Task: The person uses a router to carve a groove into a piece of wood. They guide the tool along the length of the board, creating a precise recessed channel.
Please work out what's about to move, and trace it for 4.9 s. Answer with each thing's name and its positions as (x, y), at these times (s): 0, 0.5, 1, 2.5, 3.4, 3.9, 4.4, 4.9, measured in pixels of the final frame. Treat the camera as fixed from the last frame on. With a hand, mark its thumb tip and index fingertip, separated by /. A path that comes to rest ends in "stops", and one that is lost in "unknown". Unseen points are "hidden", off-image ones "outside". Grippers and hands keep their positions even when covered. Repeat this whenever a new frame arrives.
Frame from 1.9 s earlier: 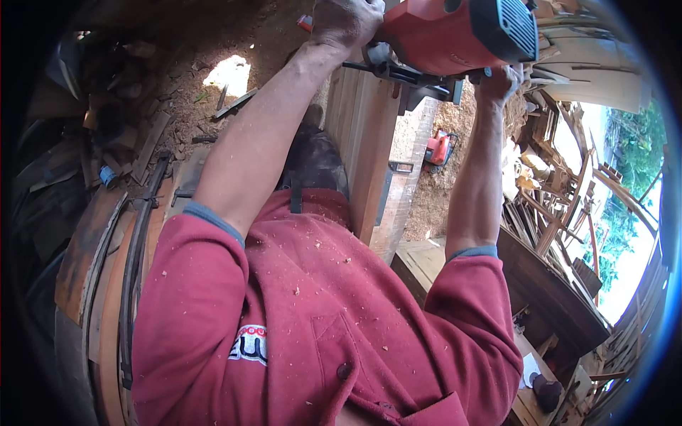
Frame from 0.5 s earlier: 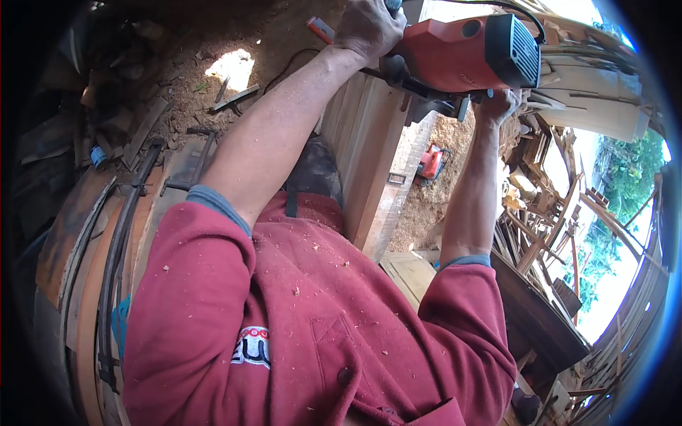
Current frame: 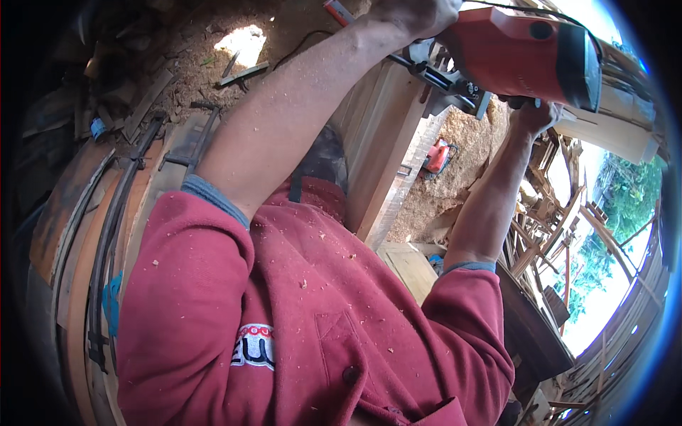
red and black plunge router: (506, 59) (484, 60) (490, 50) (504, 66) (468, 65) (476, 56) (468, 64) (493, 65)
left hand: outside outside outside outside (412, 4)/outside outside (412, 7)/outside (442, 4)/outside
right hand: (529, 81)/(532, 76) (525, 84)/(532, 76) (521, 73)/(528, 68) (546, 92)/(545, 87) (517, 88)/(521, 87) (535, 85)/(531, 83) (515, 85)/(518, 81) (541, 91)/(540, 87)

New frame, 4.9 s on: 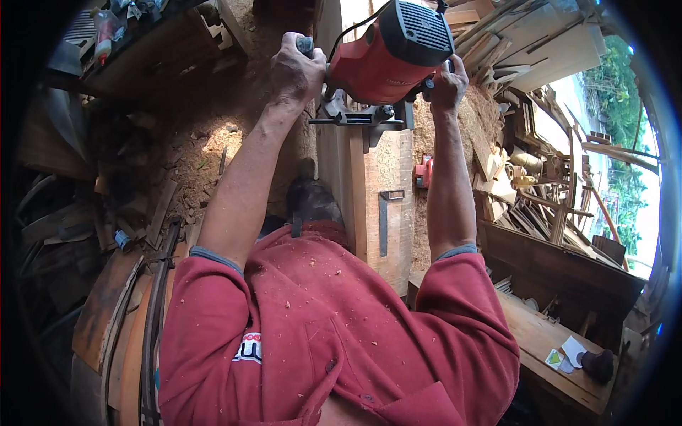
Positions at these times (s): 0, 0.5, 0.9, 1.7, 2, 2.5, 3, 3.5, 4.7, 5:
red and black plunge router: (384, 64) (387, 74) (383, 76) (374, 77) (370, 81) (387, 72) (374, 75) (383, 72) (386, 69) (389, 70)
right hand: (436, 56)/(436, 54) (440, 62)/(442, 49) (430, 64)/(432, 54) (421, 67)/(423, 61) (422, 66)/(421, 66) (428, 66)/(432, 62) (420, 64)/(424, 61) (426, 61)/(428, 60) (435, 58)/(438, 49) (438, 62)/(442, 50)

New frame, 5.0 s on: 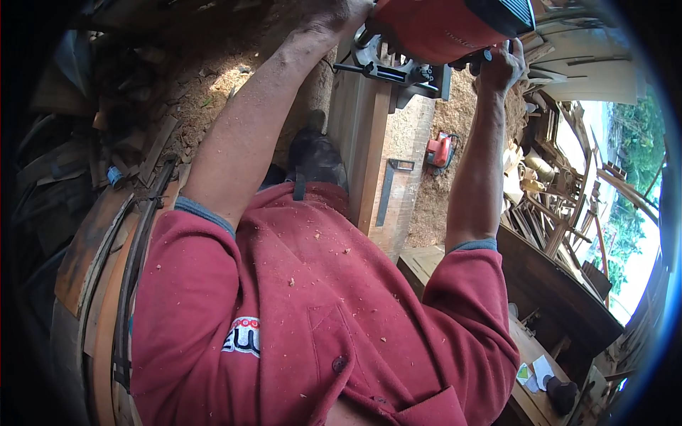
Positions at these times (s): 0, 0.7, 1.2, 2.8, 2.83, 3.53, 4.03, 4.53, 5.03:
red and black plunge router: (435, 30) (409, 31) (433, 26) (417, 31) (417, 34) (421, 35) (410, 38) (401, 39) (415, 36)
left hand: outside (342, 2)/outside outside outside outside outside (343, 0)/outside (339, 2)/outside outside
right hand: (489, 38)/(496, 28) (459, 36)/(464, 33) (489, 31)/(494, 28) (477, 39)/(482, 29) (477, 41)/(481, 32) (482, 41)/(484, 33) (471, 44)/(475, 40) (466, 40)/(466, 37) (476, 45)/(480, 39)

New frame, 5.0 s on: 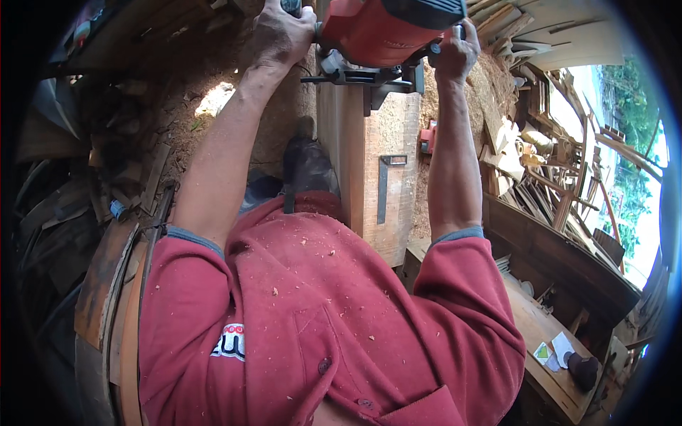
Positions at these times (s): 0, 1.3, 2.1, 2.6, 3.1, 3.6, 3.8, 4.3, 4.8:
right hand: (445, 28)/(448, 22) (449, 22)/(452, 14) (437, 24)/(437, 22) (442, 26)/(443, 22) (458, 24)/(461, 16) (450, 22)/(450, 17) (451, 26)/(454, 20) (438, 31)/(441, 25) (435, 26)/(437, 22)

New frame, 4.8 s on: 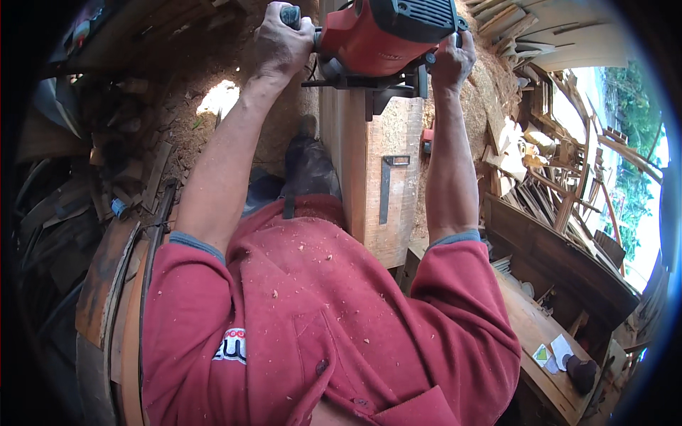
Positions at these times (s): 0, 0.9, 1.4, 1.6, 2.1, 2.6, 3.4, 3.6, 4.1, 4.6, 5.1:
red and black plunge router: (375, 40) (402, 35) (400, 37) (400, 38) (395, 37) (387, 45) (386, 43) (371, 45) (392, 36) (390, 39) (375, 44)
left hand: (305, 15)/(291, 14) (315, 1)/outside (316, 2)/outside (314, 2)/outside (312, 2)/outside (306, 13)/(293, 10) (304, 11)/(289, 8) (301, 18)/(287, 14) (308, 1)/outside (307, 3)/(291, 1) (302, 16)/(288, 13)
right hand: (444, 29)/(445, 25) (467, 30)/(473, 19) (467, 30)/(470, 20) (468, 28)/(473, 19) (465, 30)/(467, 26) (452, 36)/(456, 26) (451, 32)/(451, 27) (440, 31)/(442, 27) (466, 27)/(469, 21) (464, 32)/(468, 22) (454, 34)/(449, 30)

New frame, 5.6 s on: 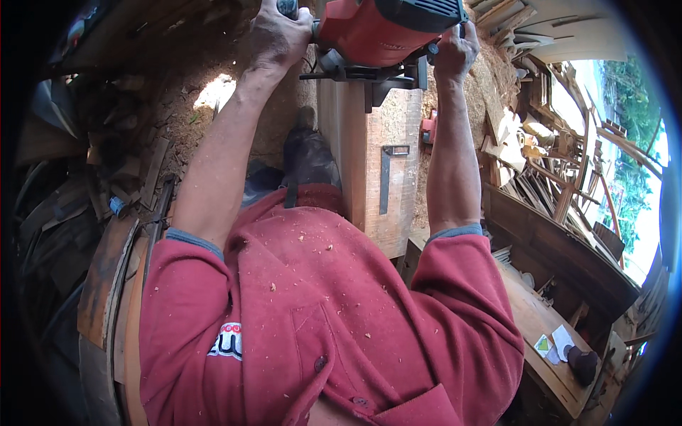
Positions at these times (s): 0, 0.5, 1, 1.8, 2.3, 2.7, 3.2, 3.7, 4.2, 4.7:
red and black plunge router: (377, 32) (386, 32) (407, 34) (367, 69) (367, 72) (372, 64) (367, 62) (365, 60) (370, 57) (365, 64)
left hand: (300, 6)/(287, 3) (306, 7)/(290, 0) (328, 6)/outside outside outside outside outside outside outside outside
right hand: (448, 27)/(447, 21) (454, 29)/(452, 22) (462, 33)/(468, 23) (481, 8)/(469, 3) (473, 11)/(465, 6) (462, 10)/(464, 4) (467, 12)/(467, 7) (463, 8)/(467, 4) (458, 14)/(463, 7) (456, 13)/(458, 6)

